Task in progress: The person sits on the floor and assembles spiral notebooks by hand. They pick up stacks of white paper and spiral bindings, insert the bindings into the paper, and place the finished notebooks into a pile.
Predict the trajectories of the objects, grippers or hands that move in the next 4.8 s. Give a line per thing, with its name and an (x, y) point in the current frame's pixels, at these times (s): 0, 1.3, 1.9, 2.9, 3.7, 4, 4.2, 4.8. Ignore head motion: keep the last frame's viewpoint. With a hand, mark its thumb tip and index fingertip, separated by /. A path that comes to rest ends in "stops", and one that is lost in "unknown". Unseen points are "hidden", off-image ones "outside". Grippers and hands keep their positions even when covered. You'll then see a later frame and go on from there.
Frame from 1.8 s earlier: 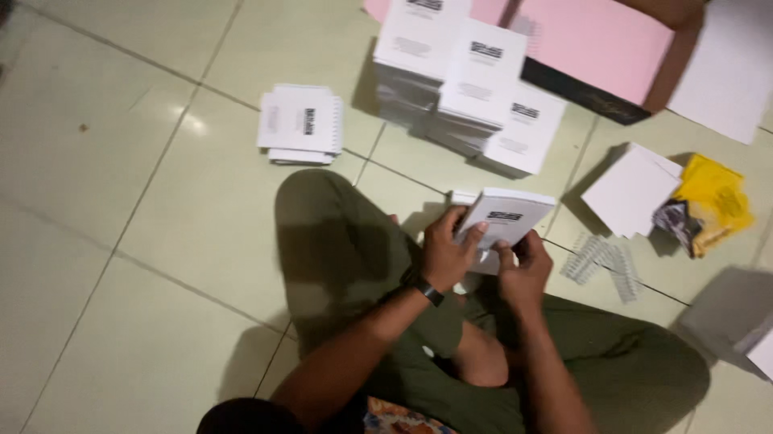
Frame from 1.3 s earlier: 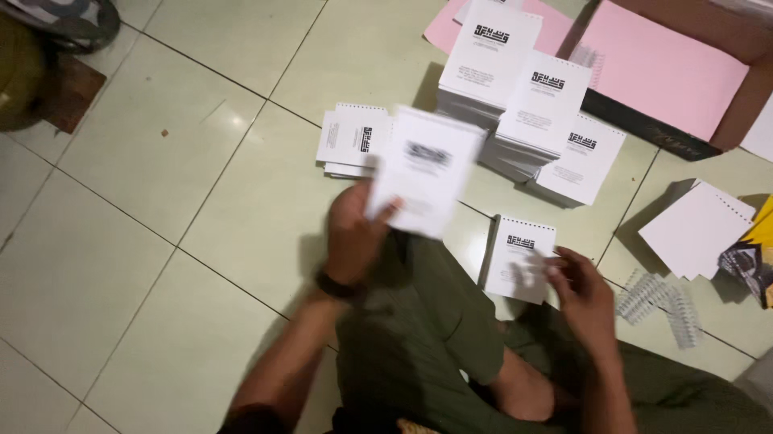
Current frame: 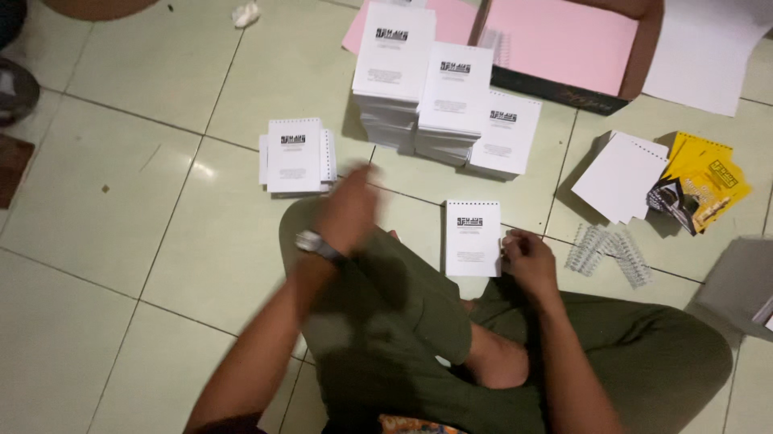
thick stack of white punched pages: (472, 239) (477, 232) (509, 219) (501, 220) (492, 225) (499, 221) (505, 216) (499, 222)
left hand: (375, 191)/(372, 169) (459, 235)/(435, 210) (501, 227)/(478, 185) (491, 220)/(479, 194) (480, 263)/(503, 224) (487, 252)/(497, 228) (494, 246)/(490, 232) (498, 238)/(487, 229)
right hand: (505, 240)/(509, 233) (482, 246)/(497, 235) (514, 239)/(541, 202) (505, 238)/(514, 226) (502, 238)/(505, 244) (521, 218)/(510, 233) (560, 218)/(509, 234) (549, 227)/(514, 235)

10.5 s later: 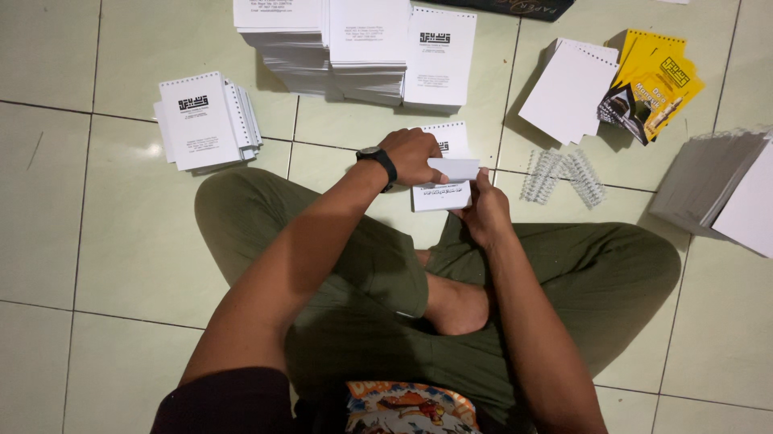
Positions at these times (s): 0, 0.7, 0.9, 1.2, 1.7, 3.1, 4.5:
left hand: (446, 179)/(438, 172) (446, 181)/(437, 174) (446, 183)/(437, 177) (445, 190)/(438, 180) (444, 190)/(435, 179) (444, 189)/(432, 182) (438, 200)/(432, 181)
right hand: (486, 166)/(460, 178) (463, 198)/(470, 186) (470, 193)/(474, 184) (472, 189)/(473, 183) (472, 189)/(471, 183) (461, 202)/(472, 190) (460, 196)/(469, 186)

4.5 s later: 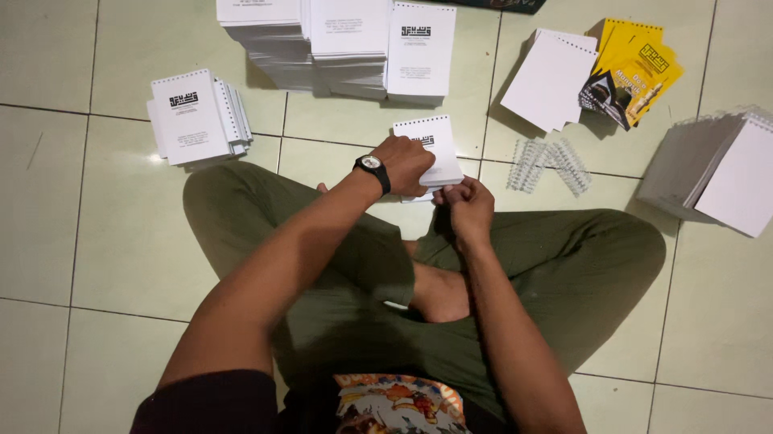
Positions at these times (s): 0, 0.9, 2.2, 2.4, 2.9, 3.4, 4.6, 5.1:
thick stack of white punched pages: (426, 153) (426, 155) (426, 154) (430, 153) (475, 159) (471, 131) (444, 148) (444, 148)
thin set of white punched pages: hidden hidden hidden (419, 192) (419, 163) (422, 166) (464, 160) (408, 140)
left hand: (422, 190)/(417, 172) (421, 186)/(414, 173) (421, 216)/(426, 202) (418, 235)/(417, 237) (410, 157)/(395, 126) (412, 171)/(401, 144) (441, 147)/(441, 128) (366, 158)/(363, 139)
right hand: (445, 186)/(454, 176) (445, 195)/(458, 180) (440, 161)/(451, 156) (444, 156)/(450, 154) (488, 166)/(502, 149) (483, 158)/(492, 130) (479, 167)/(480, 160) (413, 172)/(421, 161)

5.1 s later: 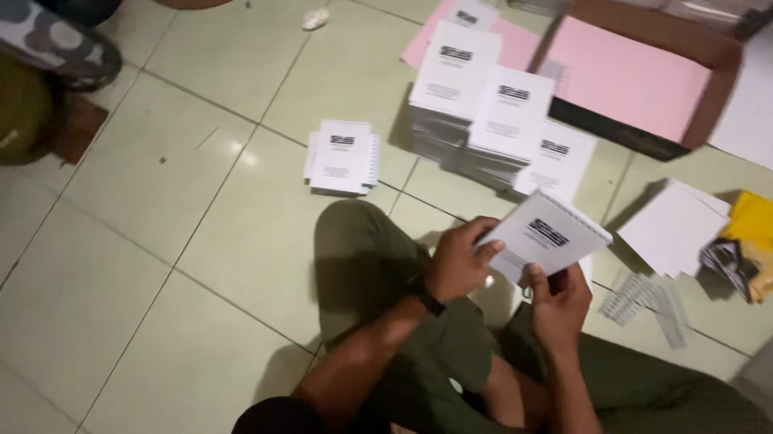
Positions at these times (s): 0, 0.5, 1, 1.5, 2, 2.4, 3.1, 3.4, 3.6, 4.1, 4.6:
thin set of white punched pages: (542, 239) (323, 139) (342, 153) stops
left hand: (502, 243)/(502, 225) (302, 123)/(317, 119) (331, 136)/(338, 127) (426, 198)/(436, 179) (542, 268)/(525, 242) (550, 255)/(531, 228) (541, 254)/(539, 232) (550, 280)/(548, 225) (531, 301)/(556, 267) (537, 296)/(542, 271) (551, 268)/(554, 257)
right hand: (534, 267)/(545, 260) (504, 256)/(510, 241) (576, 303)/(582, 299) (590, 282)/(624, 274) (566, 274)/(585, 268) (563, 275)/(598, 251) (561, 270)/(577, 255) (559, 269)/(562, 268) (560, 271)/(562, 272) (559, 269)/(566, 273) (603, 269)/(564, 279)

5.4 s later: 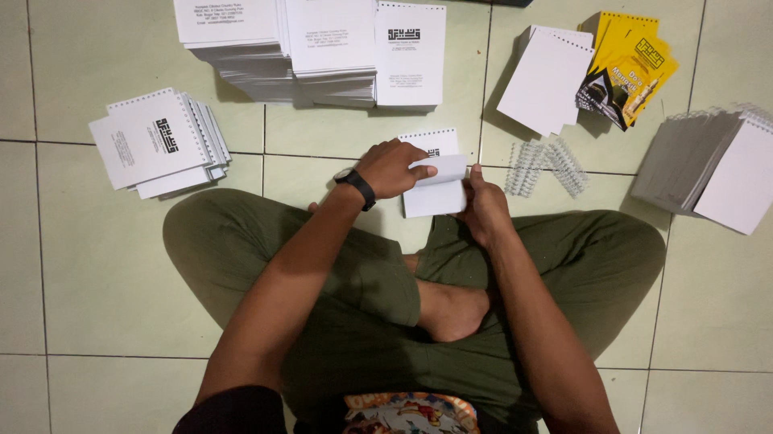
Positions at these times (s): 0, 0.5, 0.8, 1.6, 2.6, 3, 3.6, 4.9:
left hand: (432, 168)/(429, 171) (434, 173)/(429, 177) (431, 175)/(424, 181) (428, 172)/(419, 181) (426, 169)/(419, 178) (430, 173)/(422, 180) (429, 173)/(422, 179) (437, 203)/(454, 187)
right hand: (477, 160)/(454, 179) (475, 161)/(453, 180) (475, 163)/(453, 181) (475, 162)/(452, 180) (474, 161)/(454, 178) (475, 162)/(452, 179) (475, 163)/(451, 181) (461, 185)/(452, 180)

